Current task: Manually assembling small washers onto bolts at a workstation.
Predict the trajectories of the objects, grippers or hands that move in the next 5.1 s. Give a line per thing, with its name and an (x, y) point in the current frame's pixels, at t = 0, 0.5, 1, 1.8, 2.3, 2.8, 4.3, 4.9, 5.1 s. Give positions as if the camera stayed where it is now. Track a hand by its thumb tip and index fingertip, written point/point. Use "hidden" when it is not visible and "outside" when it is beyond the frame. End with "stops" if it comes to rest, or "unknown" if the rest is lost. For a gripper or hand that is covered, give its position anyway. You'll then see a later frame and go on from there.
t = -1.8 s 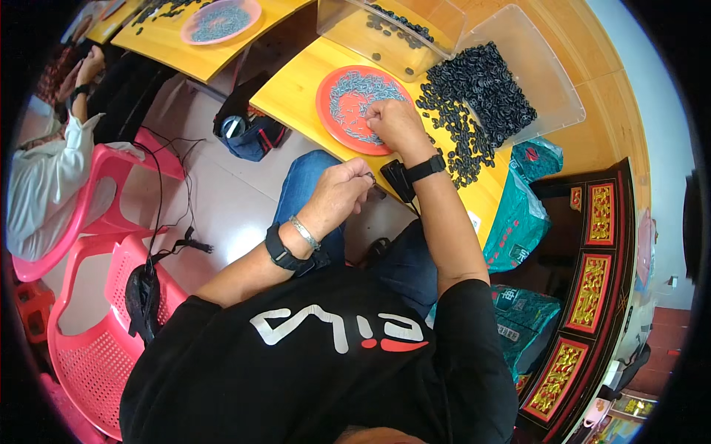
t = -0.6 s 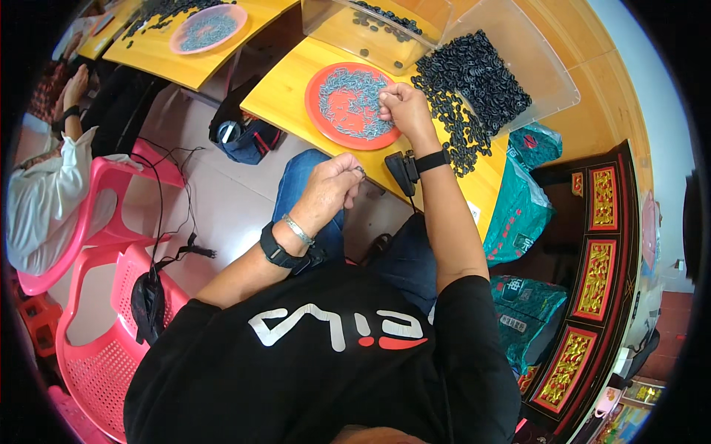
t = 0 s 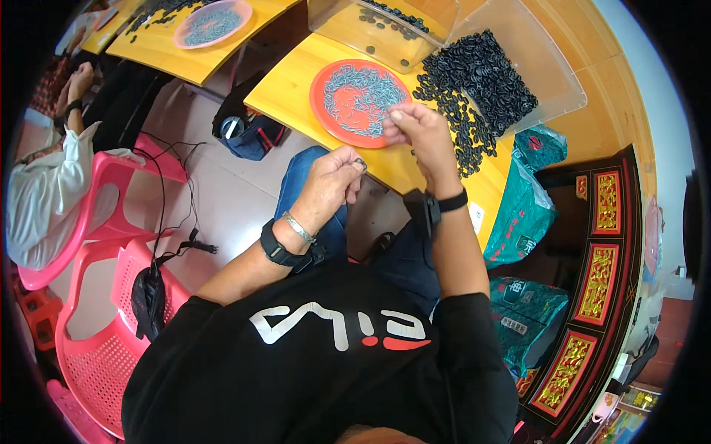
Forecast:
small silver metal pin: (388, 113) (373, 155) (363, 162) (361, 165) stops
black oval plastic cap: hidden hidden hidden hidden hidden hidden (385, 154) (364, 162) (373, 155)
left hand: (361, 165)/(363, 172) (357, 166)/(358, 175) (355, 168)/(352, 177) (357, 172)/(351, 179) (354, 176)/(355, 186) (354, 163)/(355, 173) stops
right hand: (394, 113)/(388, 110) (380, 154)/(375, 157) (371, 160)/(368, 165) (368, 165)/(366, 170) (364, 171)/(363, 174) (456, 141)/(454, 137) (397, 154)/(395, 148) (376, 163)/(373, 159) (384, 158)/(381, 154)

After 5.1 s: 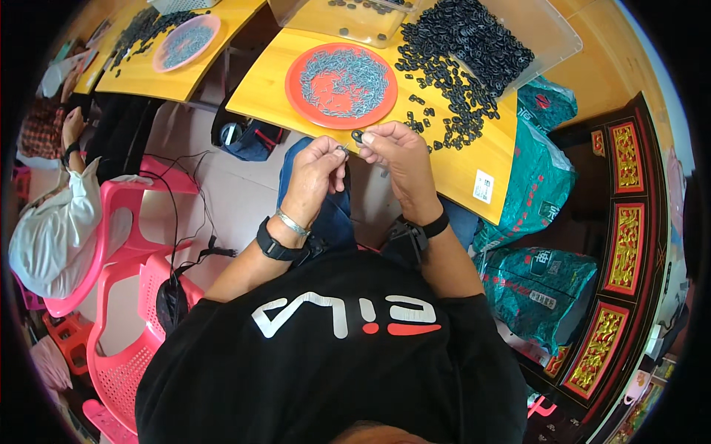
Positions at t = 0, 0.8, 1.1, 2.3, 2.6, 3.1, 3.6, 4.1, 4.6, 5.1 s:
black oval plastic cap: (358, 135) (353, 141) (351, 144) (355, 151) (354, 152) (355, 153) (353, 154) (362, 156) (371, 162) (365, 165)
left hand: (340, 151)/(344, 159) (342, 155)/(343, 164) (342, 153)/(341, 164) (348, 157)/(349, 170) (348, 158)/(347, 171) (350, 157)/(351, 169) (347, 158)/(349, 170) (355, 163)/(354, 176) (368, 173)/(364, 156) (357, 164)/(359, 174)

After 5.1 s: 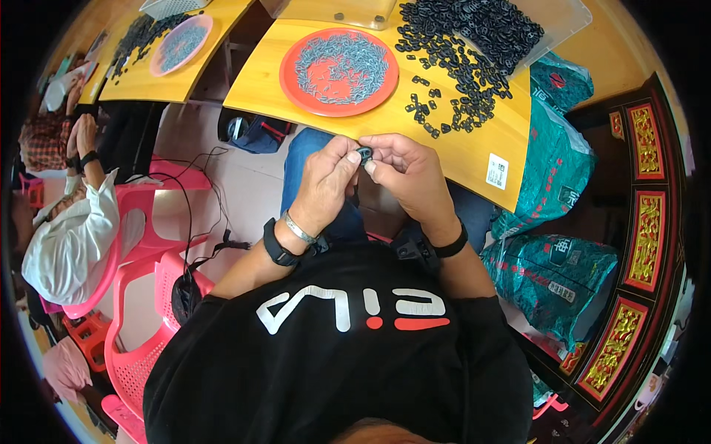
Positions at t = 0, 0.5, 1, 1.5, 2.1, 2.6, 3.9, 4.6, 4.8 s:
black oval plastic cap: (364, 153) (365, 156) (367, 156) (373, 153) (371, 149) (379, 128) (379, 104) (375, 109) (374, 109)
left hand: (355, 153)/(359, 163) (358, 155)/(359, 165) (360, 156)/(355, 169) (369, 168)/(366, 152) (369, 164)/(362, 148) (373, 137)/(374, 140) (370, 103)/(381, 123) (365, 109)/(372, 126) (364, 113)/(370, 126)
right hand: (373, 166)/(363, 145) (372, 169)/(364, 148) (374, 172)/(364, 152) (384, 162)/(372, 146) (381, 162)/(370, 141) (386, 143)/(376, 122) (390, 116)/(382, 97) (387, 114)/(378, 98) (386, 113)/(376, 105)

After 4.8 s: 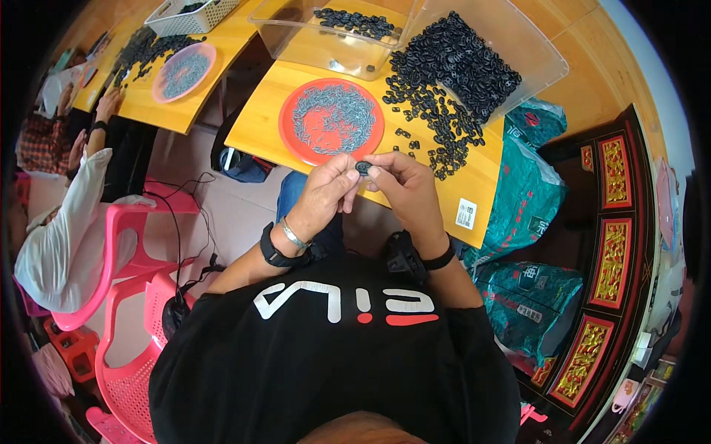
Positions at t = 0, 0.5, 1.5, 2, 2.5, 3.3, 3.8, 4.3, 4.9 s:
right hand: (374, 172)/(365, 163) (367, 176)/(360, 162) (359, 182)/(358, 157) (363, 175)/(358, 157) (394, 109)/(393, 103) (405, 112)/(402, 107) (401, 105)/(404, 108) (364, 164)/(361, 158) (354, 176)/(350, 162)

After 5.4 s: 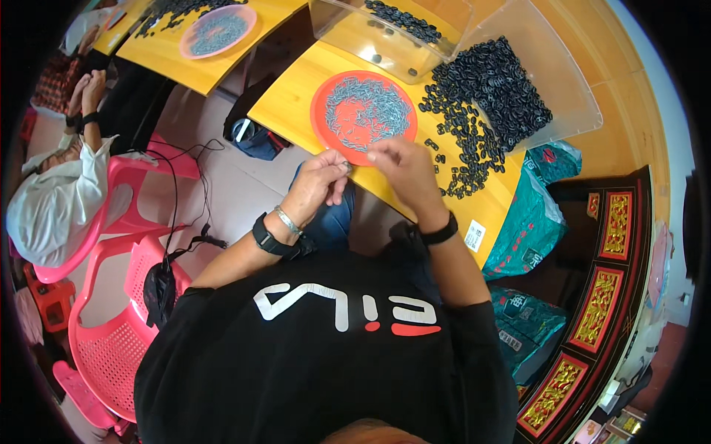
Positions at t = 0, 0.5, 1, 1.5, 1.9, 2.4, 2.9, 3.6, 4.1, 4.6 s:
small black plastic base piece: (347, 165) (322, 149) (318, 144) (320, 144) (321, 145) (320, 145) (340, 153) (379, 169) stops
small silver metal pin: hidden hidden hidden hidden hidden hidden (386, 124) (389, 165) (381, 167) (380, 170)
left hand: (345, 165)/(346, 171) (320, 148)/(321, 156) (317, 145)/(319, 152) (317, 145)/(320, 152) (319, 146)/(323, 152) (318, 147)/(321, 153) (338, 151)/(339, 158) (376, 170)/(374, 178) (374, 172)/(372, 180) (371, 176)/(368, 180)
right hand: (373, 158)/(373, 153) (368, 115)/(368, 111) (357, 108)/(358, 108) (363, 107)/(366, 105) (357, 100)/(359, 103) (345, 106)/(349, 103) (391, 125)/(386, 123) (399, 164)/(391, 164) (389, 168)/(383, 168) (388, 170)/(384, 171)

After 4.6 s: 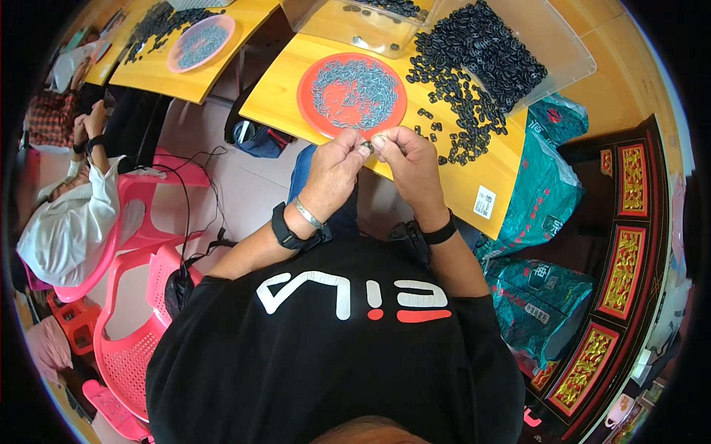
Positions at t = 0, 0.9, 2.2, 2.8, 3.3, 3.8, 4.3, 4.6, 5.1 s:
small black plastic base piece: (368, 145) (365, 146) (356, 142) (339, 135) (336, 133) (369, 144) (335, 135) (344, 141) (350, 149)
small silver metal pin: (371, 143) (369, 144) (361, 141) (345, 133) (342, 132) (373, 143) (339, 131) (348, 138) (356, 146)
black oval plastic cap: hidden hidden hidden hidden (435, 89) (425, 109) (421, 137) (422, 148) (400, 156)
left hand: (363, 151)/(361, 155) (362, 150)/(360, 155) (355, 145)/(356, 153) (338, 136)/(337, 145) (337, 134)/(336, 143) (364, 143)/(366, 151) (331, 134)/(333, 142) (340, 139)/(343, 147) (347, 146)/(349, 155)
right hand: (378, 142)/(376, 144) (376, 143)/(374, 145) (369, 139)/(365, 141) (446, 97)/(453, 99) (441, 94)/(437, 87) (429, 113)/(426, 104) (426, 141)/(420, 131) (429, 153)/(422, 142) (404, 161)/(399, 152)

